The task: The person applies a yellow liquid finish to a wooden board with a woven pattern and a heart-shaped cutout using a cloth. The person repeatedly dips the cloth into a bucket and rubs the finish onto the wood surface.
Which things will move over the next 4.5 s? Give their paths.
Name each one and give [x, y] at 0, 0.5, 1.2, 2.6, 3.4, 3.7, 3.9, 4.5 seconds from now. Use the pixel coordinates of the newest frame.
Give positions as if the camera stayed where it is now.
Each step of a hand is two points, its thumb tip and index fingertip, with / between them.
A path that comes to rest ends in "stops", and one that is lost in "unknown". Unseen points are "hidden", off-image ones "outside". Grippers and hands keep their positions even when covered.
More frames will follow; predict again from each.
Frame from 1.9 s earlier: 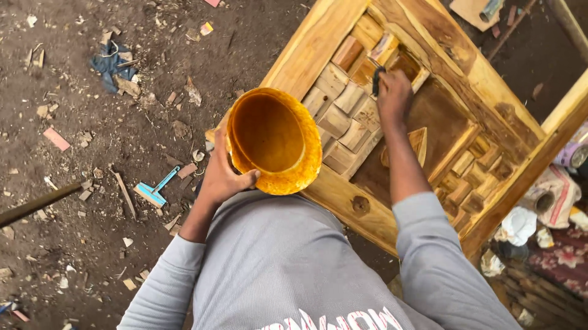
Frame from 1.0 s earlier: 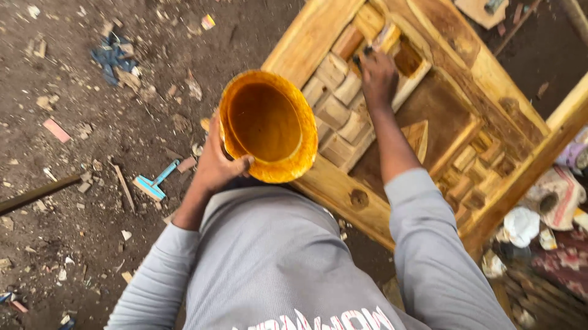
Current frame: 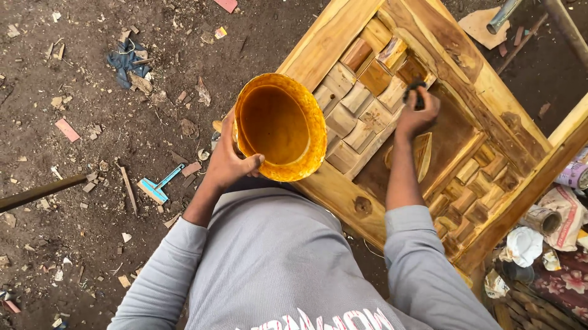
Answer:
dark wadded cloth: [414, 93] [393, 94] [393, 81] [394, 88] [383, 92] [396, 84] [393, 97] [400, 98]
right hand: [411, 92]/[418, 86] [396, 109]/[399, 84] [392, 86]/[398, 70] [388, 94]/[401, 80] [388, 94]/[391, 79] [398, 89]/[406, 75] [398, 106]/[407, 91] [391, 114]/[409, 100]

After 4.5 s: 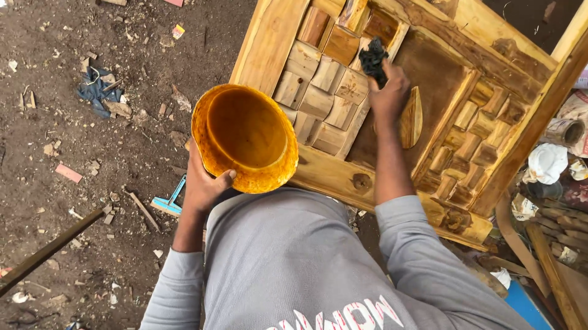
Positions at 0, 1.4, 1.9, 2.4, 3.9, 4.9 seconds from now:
yellow-stained bucket: [244, 138] [243, 138] [243, 137] [240, 139] [257, 126] [249, 139]
dark wadded cloth: [373, 60] [392, 44] [374, 82] [391, 47] [341, 133] [355, 123]
left hand: [235, 172]/[209, 128] [239, 173]/[211, 126] [240, 170]/[218, 131] [236, 176]/[212, 137] [237, 155]/[206, 119] [234, 171]/[207, 131]
right hand: [369, 81]/[383, 60] [402, 39]/[403, 36] [383, 85]/[379, 73] [401, 41]/[405, 33] [333, 126]/[333, 111] [364, 130]/[362, 117]

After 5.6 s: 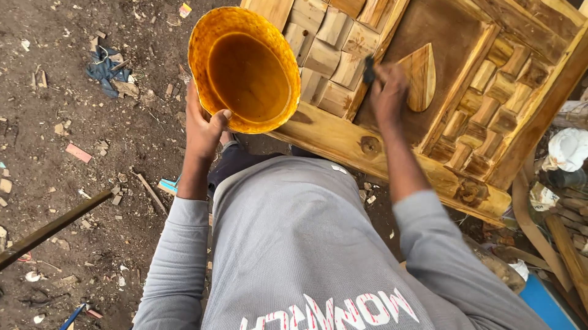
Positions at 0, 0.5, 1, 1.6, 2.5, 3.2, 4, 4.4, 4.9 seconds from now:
yellow-stained bucket: [244, 70] [244, 68] [250, 66] [252, 54] [252, 54] [254, 53] [252, 56] [253, 57] [260, 53]
dark wadded cloth: [369, 71] [368, 125] [352, 119] [359, 105] [358, 101] [351, 103] [369, 67] [371, 82] [328, 61]
left hand: [226, 111]/[208, 74] [227, 109]/[205, 69] [238, 106]/[200, 68] [232, 92]/[197, 57] [234, 91]/[195, 55] [235, 91]/[197, 54] [233, 94]/[198, 57] [234, 92]/[198, 57] [241, 92]/[203, 60]
right hand: [381, 83]/[378, 71] [383, 125]/[366, 122] [355, 117]/[357, 107] [353, 106]/[359, 101] [351, 102]/[361, 94] [346, 107]/[358, 94] [370, 70]/[373, 58] [370, 82]/[368, 69] [328, 66]/[329, 41]

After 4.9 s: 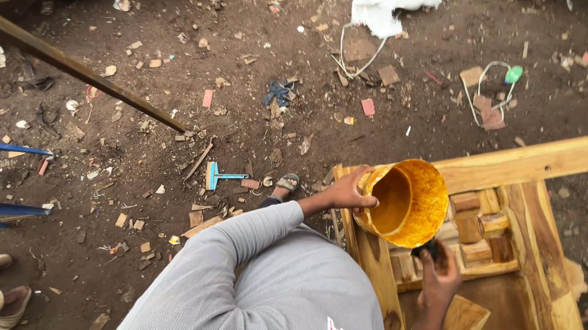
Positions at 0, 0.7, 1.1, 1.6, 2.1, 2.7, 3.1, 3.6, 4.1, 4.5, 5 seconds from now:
yellow-stained bucket: [402, 203] [398, 201] [394, 202] [394, 202] [395, 201] [394, 201] [394, 201] [395, 201] [392, 199] [389, 202] [385, 200]
dark wadded cloth: [426, 249] [432, 240] [425, 238] [438, 252] [426, 243] [427, 241] [430, 241] [428, 240] [424, 240] [423, 243] [436, 218]
left hand: [370, 204]/[366, 168] [367, 207]/[370, 169] [367, 205]/[373, 170] [366, 205]/[371, 170] [363, 204]/[369, 170] [363, 204]/[368, 169] [365, 204]/[366, 168] [365, 204]/[370, 168] [360, 203]/[367, 168] stops
right hand: [425, 252]/[438, 242] [425, 240]/[435, 227] [419, 249]/[437, 229] [444, 263]/[445, 244] [435, 254]/[428, 233] [431, 248]/[440, 238] [417, 247]/[454, 242] [428, 245]/[433, 232] [419, 244]/[431, 234] [412, 244]/[426, 233] [422, 221]/[443, 210]

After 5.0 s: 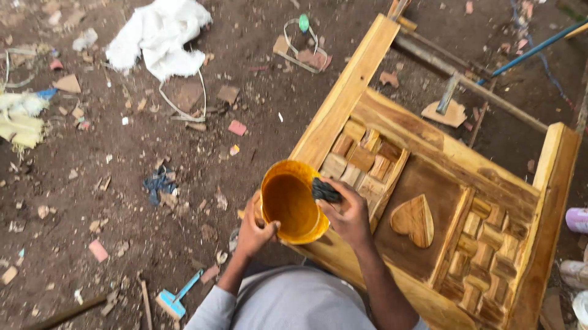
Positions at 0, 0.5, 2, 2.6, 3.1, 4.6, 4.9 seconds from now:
dark wadded cloth: [325, 191] [309, 192] [291, 196] [297, 189] [307, 198] [343, 161] [330, 171]
right hand: [320, 202]/[324, 181] [311, 202]/[304, 183] [299, 195]/[296, 193] [302, 196]/[291, 182] [310, 207]/[309, 189] [344, 163]/[336, 156] [328, 171]/[322, 168]

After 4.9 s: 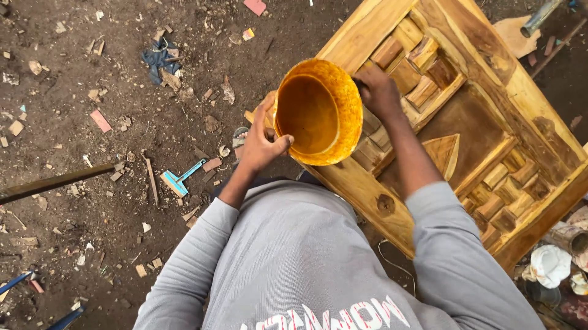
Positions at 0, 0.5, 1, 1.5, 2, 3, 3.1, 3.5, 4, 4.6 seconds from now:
dark wadded cloth: [360, 86] [377, 80] [376, 75] [360, 75] [354, 84] [365, 94] [376, 101] [384, 105] [367, 103] [386, 85]
right hand: [358, 85]/[351, 79] [376, 79]/[377, 65] [377, 75]/[377, 61] [357, 81]/[357, 68] [360, 84]/[358, 72] [366, 95]/[363, 90] [376, 100]/[374, 94] [379, 114]/[387, 101] [369, 103]/[370, 94] [385, 86]/[390, 76]

